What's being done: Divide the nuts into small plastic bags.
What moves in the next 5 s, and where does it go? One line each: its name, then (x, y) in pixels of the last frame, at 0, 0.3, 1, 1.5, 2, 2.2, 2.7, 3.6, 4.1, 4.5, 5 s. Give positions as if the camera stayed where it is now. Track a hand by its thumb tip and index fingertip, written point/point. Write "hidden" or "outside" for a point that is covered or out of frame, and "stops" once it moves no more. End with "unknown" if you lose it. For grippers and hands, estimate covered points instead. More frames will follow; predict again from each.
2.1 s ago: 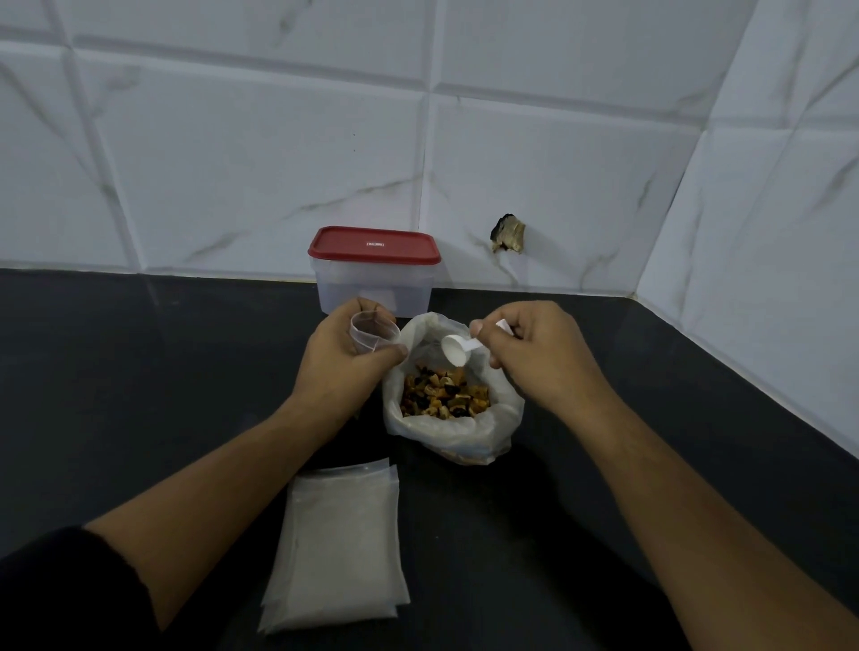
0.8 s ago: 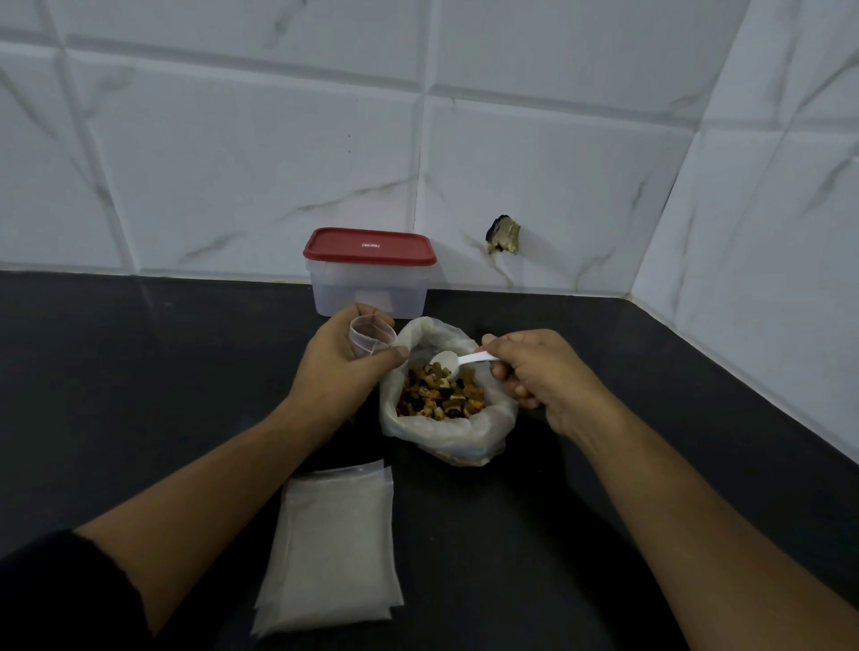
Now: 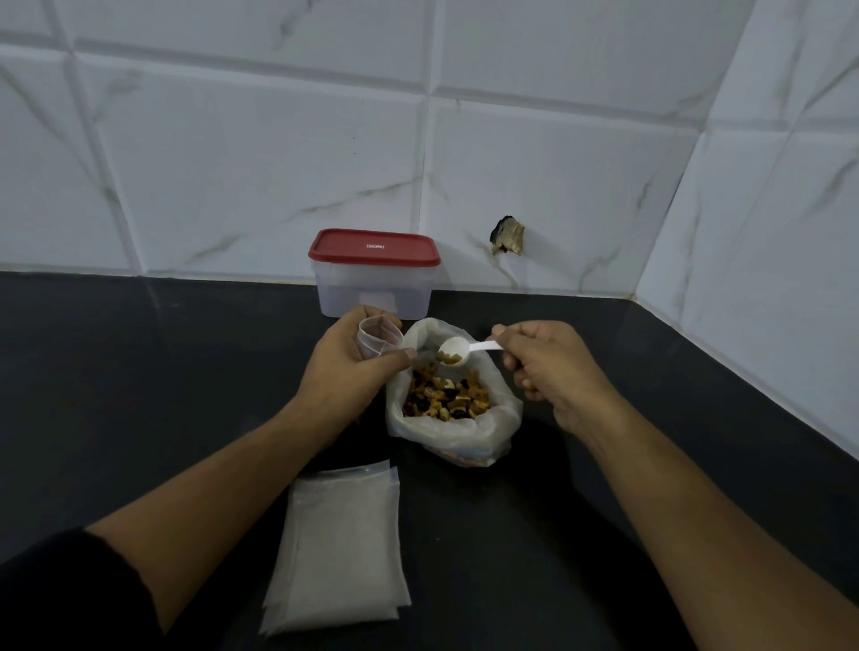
white plastic measuring spoon: (468, 348) (465, 336) (398, 348) (425, 325) (463, 364) (465, 365) (496, 354) stops
small clear zip bag: (378, 342) (380, 342) (379, 342) (379, 343) (378, 352) (370, 365) (335, 377) (331, 334) (324, 341) (334, 342) (361, 327)
left hand: (410, 351)/(399, 330) (414, 352)/(400, 332) (423, 358)/(406, 342) (425, 358)/(408, 328) (407, 326)/(408, 337) (361, 317)/(389, 335) (313, 334)/(319, 344) (251, 291)/(276, 306) (257, 293)/(284, 307) (339, 360)/(346, 341) (343, 355)/(354, 346)
right hand: (493, 334)/(485, 357) (497, 325)/(486, 340) (435, 345)/(418, 342) (467, 321)/(448, 322) (483, 363)/(469, 360) (473, 357)/(470, 350) (391, 344)/(397, 311) (344, 313)/(334, 312) (337, 315)/(325, 311) (357, 302)/(359, 279) (388, 312)/(378, 314)

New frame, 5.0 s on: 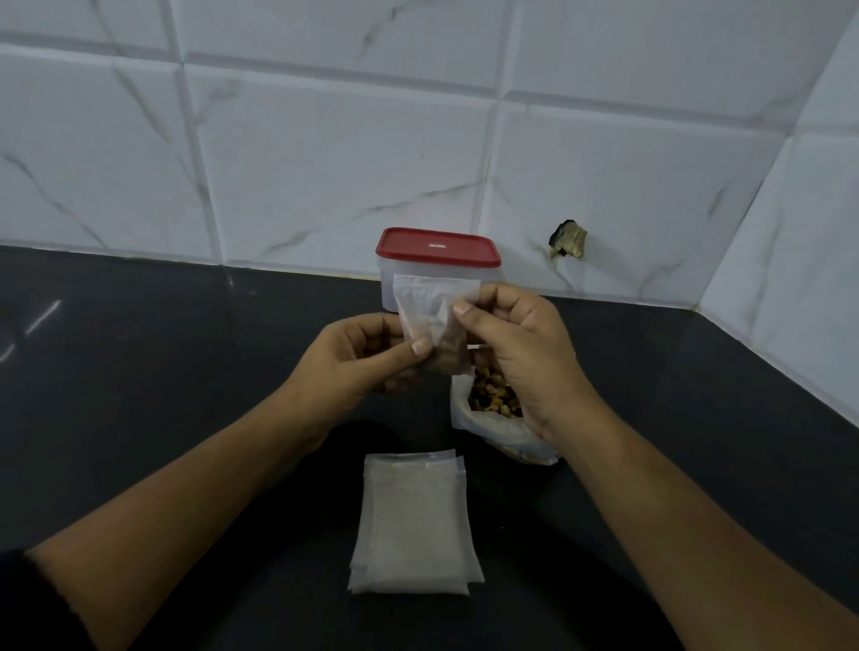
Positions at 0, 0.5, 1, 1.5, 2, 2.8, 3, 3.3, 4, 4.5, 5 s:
small clear zip bag: (435, 322) (398, 320) (381, 304) (387, 313) (417, 340) (418, 333) (419, 334) (421, 335) (418, 345) (412, 350) (424, 340)
left hand: (420, 347)/(426, 340) (396, 314)/(400, 309) (367, 293)/(378, 297) (365, 292)/(379, 297) (395, 316)/(406, 310) (385, 307)/(394, 306) (388, 310)/(395, 304) (391, 312)/(399, 311) (406, 320)/(414, 315) (409, 321)/(415, 321) (400, 319)/(402, 320)
right hand: (461, 309)/(451, 311) (423, 336)/(421, 317) (428, 355)/(431, 336) (421, 359)/(427, 359) (441, 318)/(435, 315) (452, 309)/(450, 307) (453, 312)/(454, 308) (454, 308)/(454, 306) (440, 317)/(435, 317) (432, 321)/(424, 320) (438, 315)/(437, 312)

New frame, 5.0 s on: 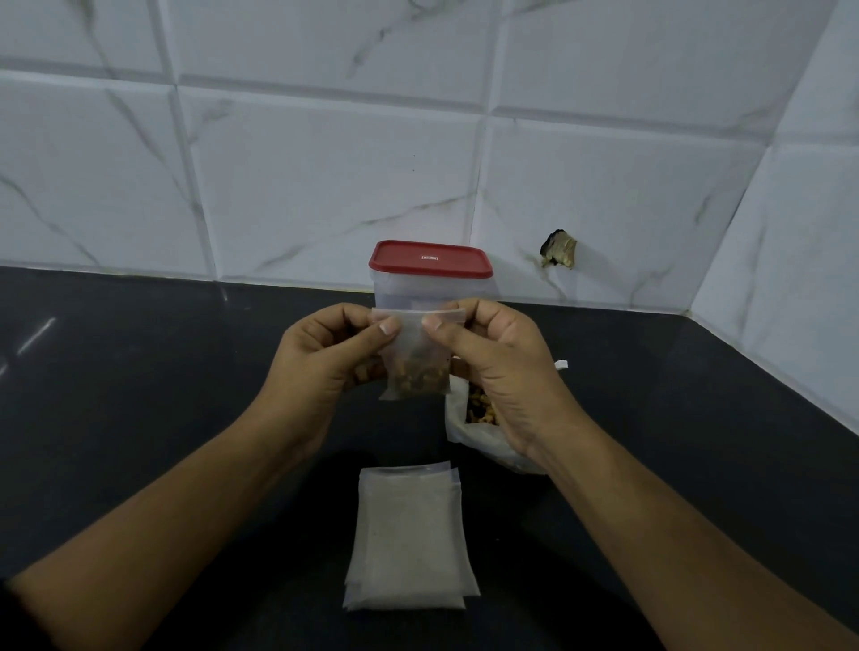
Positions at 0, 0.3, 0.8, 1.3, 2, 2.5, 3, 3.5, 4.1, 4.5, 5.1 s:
small clear zip bag: (416, 353) (423, 359) (411, 335) (358, 328) (367, 341) (356, 343) stops
small clear zip bag: (415, 534) (415, 534) (415, 534) (417, 532) (402, 422) (446, 340) (440, 352) (445, 355) (435, 362) (432, 361) (422, 362)
left hand: (392, 332)/(394, 334) (396, 330)/(397, 334) (416, 358)/(412, 322) (360, 334)/(338, 301) (359, 309)/(352, 298) (436, 342)/(436, 342) (430, 335)/(431, 351) (438, 344)/(443, 361) (466, 394)/(456, 315) (463, 385)/(455, 336) (465, 377)/(444, 346)
right hand: (429, 328)/(428, 325) (428, 332)/(433, 329) (452, 318)/(449, 314) (398, 501)/(402, 473) (427, 380)/(440, 378) (452, 334)/(446, 334) (452, 341)/(450, 337) (447, 350)/(432, 338) (427, 353)/(422, 350) (421, 355)/(425, 360) (530, 315)/(536, 316)

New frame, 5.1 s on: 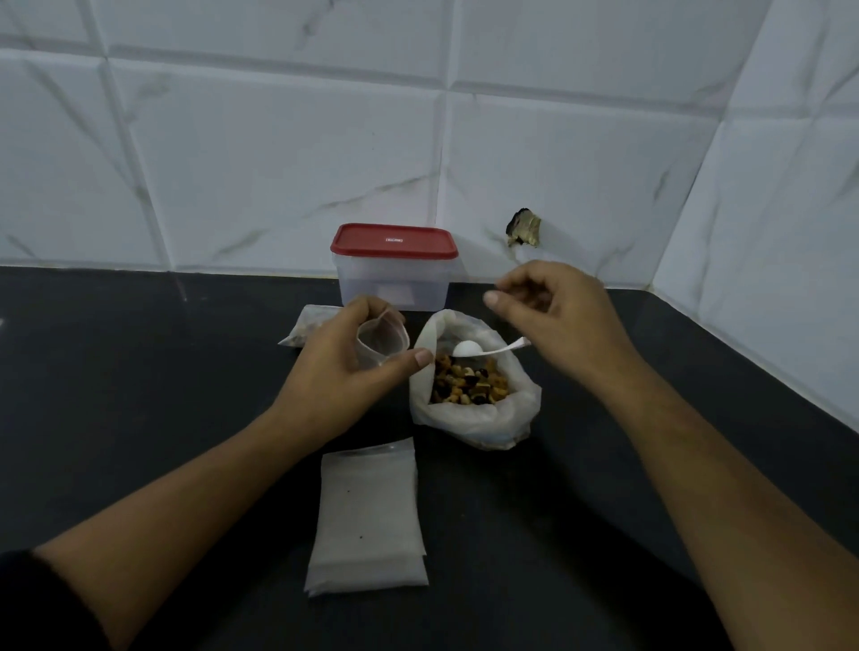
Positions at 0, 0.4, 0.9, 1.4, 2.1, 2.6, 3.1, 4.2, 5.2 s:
white plastic measuring spoon: (485, 350) (487, 350) (496, 347) (473, 344) (483, 357) (487, 360) (477, 360) (480, 339) (403, 348)
small clear zip bag: (381, 344) (387, 350) (399, 365) (399, 363) (400, 362) (400, 362) (400, 363) (389, 352) (383, 358)
left hand: (426, 357)/(405, 327) (431, 362)/(410, 329) (441, 381)/(427, 352) (440, 379)/(428, 352) (440, 376)/(428, 351) (439, 376)/(427, 351) (438, 377)/(426, 350) (431, 363)/(417, 340) (432, 373)/(413, 344)
right hand: (490, 292)/(497, 293) (501, 338)/(505, 342) (495, 332)/(504, 346) (483, 333)/(483, 345) (499, 330)/(497, 350) (510, 339)/(506, 352) (501, 338)/(500, 360) (511, 330)/(505, 347) (439, 336)/(430, 333)

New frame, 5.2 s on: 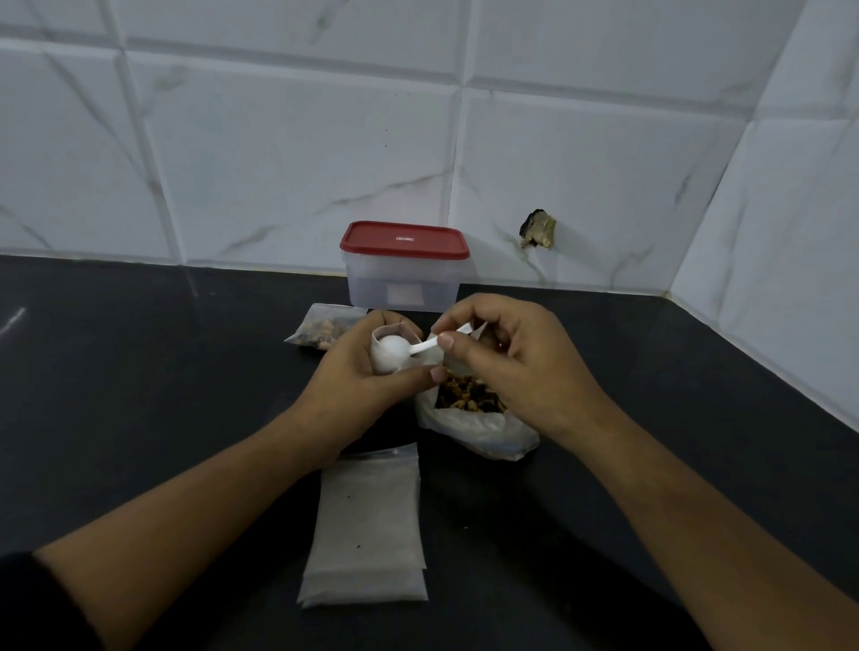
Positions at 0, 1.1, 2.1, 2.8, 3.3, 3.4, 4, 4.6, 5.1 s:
white plastic measuring spoon: (409, 350) (413, 342) (514, 359) (486, 355) (505, 373) (509, 368) (501, 368) (506, 358) (500, 343)
right hand: (447, 338)/(437, 336) (465, 321)/(453, 327) (516, 328)/(522, 350) (515, 335)/(507, 346) (535, 372)/(522, 362) (538, 369)/(525, 363) (527, 352)/(522, 370) (540, 349)/(523, 354) (534, 336)/(518, 336)

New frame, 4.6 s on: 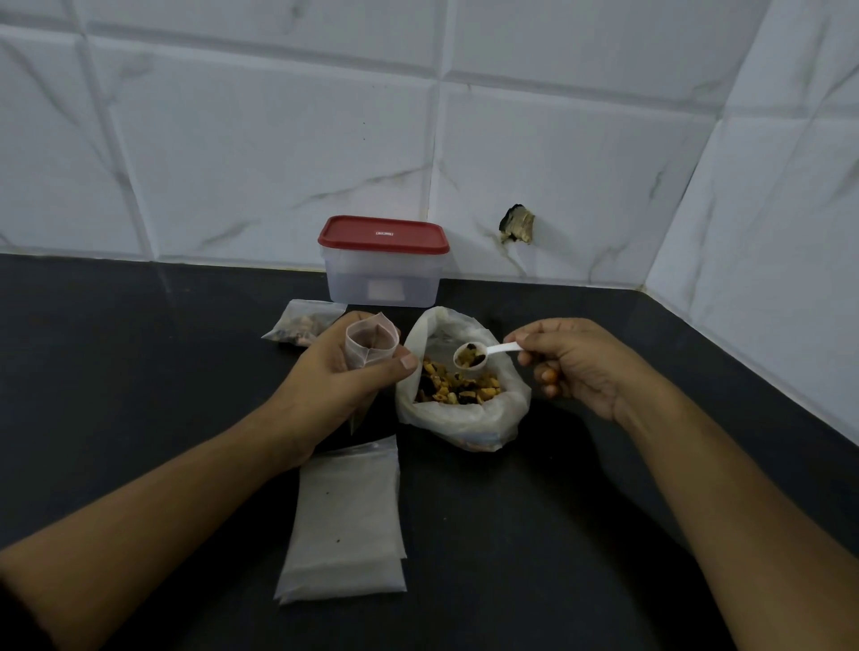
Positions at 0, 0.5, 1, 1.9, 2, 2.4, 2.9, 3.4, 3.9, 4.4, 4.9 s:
white plastic measuring spoon: (486, 352) (479, 337) (405, 332) (398, 355) (397, 342) (401, 338) (468, 335) (446, 355) (447, 364) (450, 360) (460, 348)
left hand: (415, 359)/(403, 341) (413, 366)/(405, 334) (414, 372)/(409, 333) (415, 370)/(404, 342) (416, 369)/(404, 341) (413, 369)/(403, 336) (412, 367)/(397, 335) (392, 368)/(392, 350) (394, 367)/(392, 349) (396, 367)/(392, 346) (399, 361)/(391, 344)
right hand: (519, 342)/(502, 347) (512, 330)/(497, 330) (453, 332)/(432, 325) (436, 347)/(420, 343) (438, 339)/(423, 336) (445, 334)/(431, 328) (493, 334)/(478, 332) (468, 348)/(451, 350) (476, 352)/(462, 360) (474, 341)/(463, 351) (493, 341)/(477, 344)

